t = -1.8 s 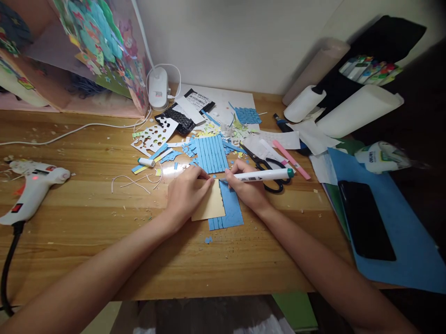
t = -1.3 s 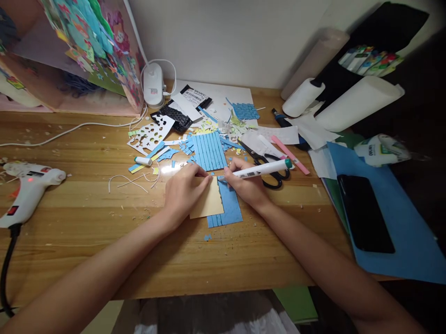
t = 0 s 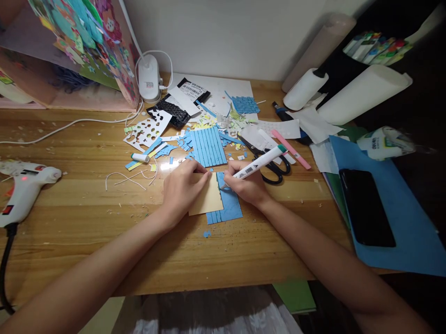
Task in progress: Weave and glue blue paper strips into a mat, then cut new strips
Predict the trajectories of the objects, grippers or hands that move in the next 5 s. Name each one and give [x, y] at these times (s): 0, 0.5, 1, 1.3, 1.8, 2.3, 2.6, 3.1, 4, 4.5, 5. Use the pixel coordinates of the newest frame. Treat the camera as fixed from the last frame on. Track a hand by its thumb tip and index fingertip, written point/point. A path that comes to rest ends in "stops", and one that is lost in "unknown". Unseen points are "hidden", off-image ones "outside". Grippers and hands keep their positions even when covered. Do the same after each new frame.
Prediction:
white marker with green end: [255, 165] [253, 168] [251, 170] [249, 174] [275, 170] [275, 184] [267, 189] stops
beige cardboard square: [207, 197] [208, 197] [207, 196] [207, 197] [206, 197] [208, 217] stops
left hand: [208, 173]/[205, 176] [208, 173]/[205, 176] [208, 172]/[205, 175] [208, 173]/[205, 176] [206, 173]/[202, 176] [209, 188]/[205, 190] stops
right hand: [224, 174]/[235, 182] [223, 179]/[236, 186] [224, 184]/[236, 192] [223, 189]/[237, 194] [231, 171]/[241, 183] [232, 182]/[243, 193] [228, 186]/[240, 194] [227, 185]/[238, 193] [226, 184]/[238, 191] [226, 188]/[242, 196] [226, 195]/[242, 203]

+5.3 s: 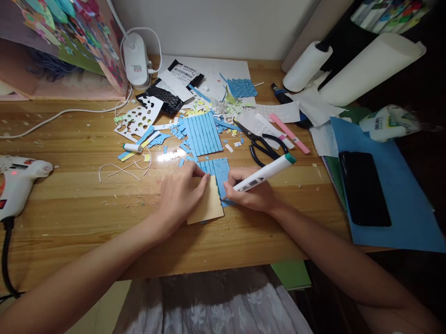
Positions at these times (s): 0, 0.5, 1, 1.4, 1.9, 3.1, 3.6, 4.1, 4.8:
white marker with green end: [259, 177] [258, 179] [260, 176] [269, 173] [279, 162] [270, 165] [263, 172] [279, 164] [255, 158]
beige cardboard square: [207, 202] [207, 202] [207, 202] [206, 202] [198, 182] [202, 185] [197, 184] [201, 183] [201, 183]
left hand: [206, 175]/[202, 179] [206, 176]/[202, 179] [206, 175]/[202, 179] [207, 175]/[202, 179] [195, 158]/[193, 161] [197, 162]/[196, 164] [194, 160]/[195, 163] [203, 161]/[200, 162] [204, 163]/[200, 161]
right hand: [221, 186]/[238, 194] [223, 192]/[238, 198] [222, 188]/[237, 195] [224, 178]/[238, 185] [235, 159]/[244, 172] [231, 172]/[240, 184] [231, 184]/[243, 194] [232, 163]/[239, 168] [218, 152]/[227, 161]

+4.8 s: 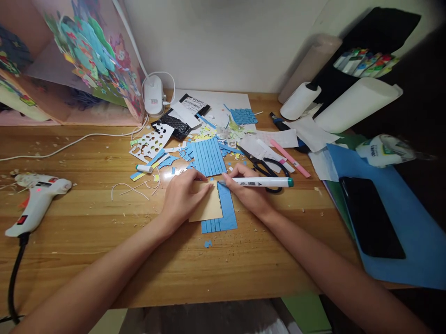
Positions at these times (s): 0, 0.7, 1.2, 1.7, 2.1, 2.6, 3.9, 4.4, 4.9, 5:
white marker with green end: [258, 183] [257, 182] [257, 182] [257, 180] [267, 181] [384, 222] [272, 178] [261, 195] [258, 192] [259, 192]
beige cardboard square: [206, 204] [207, 204] [207, 203] [207, 203] [207, 203] [206, 203] [205, 204] [206, 205] [209, 217] [209, 217]
left hand: [210, 184]/[206, 182] [210, 184]/[206, 183] [210, 185]/[206, 184] [211, 184]/[205, 184] [210, 185]/[205, 184] [211, 183]/[204, 183] [212, 188]/[204, 182] [211, 188]/[205, 183] [211, 196]/[205, 193] [213, 197]/[205, 194]
right hand: [223, 175]/[232, 184] [223, 177]/[232, 186] [224, 177]/[233, 187] [225, 182]/[237, 190] [230, 178]/[237, 189] [351, 209]/[396, 207] [246, 163]/[241, 161] [236, 176]/[231, 167] [231, 183]/[227, 179] [229, 184]/[230, 184]

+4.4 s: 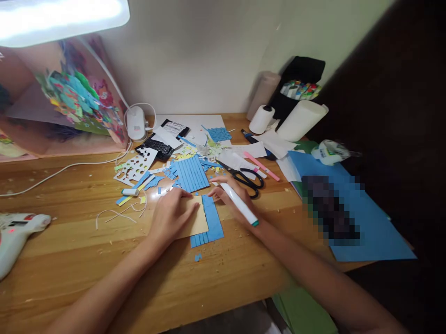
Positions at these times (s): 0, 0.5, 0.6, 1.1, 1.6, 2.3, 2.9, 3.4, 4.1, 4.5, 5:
beige cardboard square: [193, 220] [196, 231] [196, 231] [195, 226] stops
left hand: [196, 203]/[191, 199] [197, 211]/[191, 208] [198, 211]/[191, 209] [197, 208]/[191, 206] stops
right hand: [215, 189]/[211, 182] [212, 196]/[209, 193] [210, 198]/[212, 197] [209, 195]/[218, 203] [209, 196]/[216, 203] [209, 200]/[221, 207] [209, 200]/[221, 208] [210, 204]/[222, 211] [210, 210]/[221, 215] [210, 206]/[221, 213] [210, 213]/[222, 219]

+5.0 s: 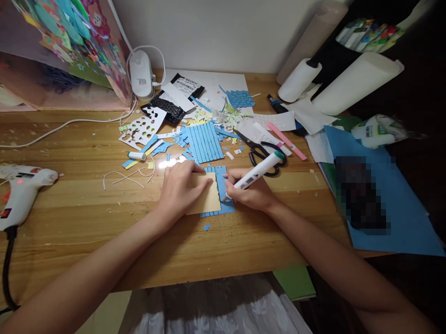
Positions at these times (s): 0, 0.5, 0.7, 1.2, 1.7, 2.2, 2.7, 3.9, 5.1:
white marker with green end: [254, 173] [252, 177] [251, 177] [262, 171] [383, 200] [398, 202] [412, 230] [398, 245] [276, 200]
beige cardboard square: [205, 197] [205, 196] [205, 196] [205, 203] [202, 210] [202, 210] [203, 211] [203, 210] [204, 214]
left hand: [209, 179]/[203, 176] [209, 179]/[202, 176] [209, 179]/[202, 177] [209, 183]/[203, 181] [211, 187]/[203, 187] [212, 188]/[201, 187] [213, 188]/[203, 187] [213, 188]/[203, 187] [210, 190]/[202, 191]
right hand: [223, 186]/[235, 193] [223, 192]/[237, 198] [222, 192]/[236, 198] [226, 180]/[239, 190] [341, 189]/[388, 182] [361, 194]/[406, 193] [402, 201]/[412, 194] [393, 221]/[396, 211] [241, 187]/[232, 184]

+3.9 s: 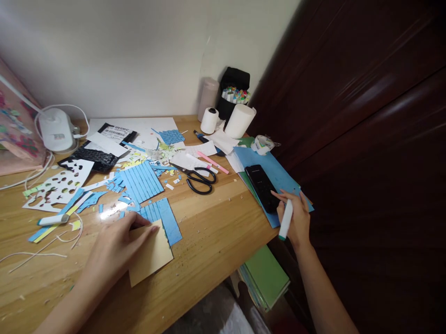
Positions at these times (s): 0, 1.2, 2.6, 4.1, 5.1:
white marker with green end: [286, 218] [202, 219] [191, 224] [196, 216] [197, 217]
right hand: [280, 203]/[278, 197] [174, 219]/[169, 218] [160, 231]/[171, 225] [167, 225]/[182, 228] [169, 224]/[183, 228]

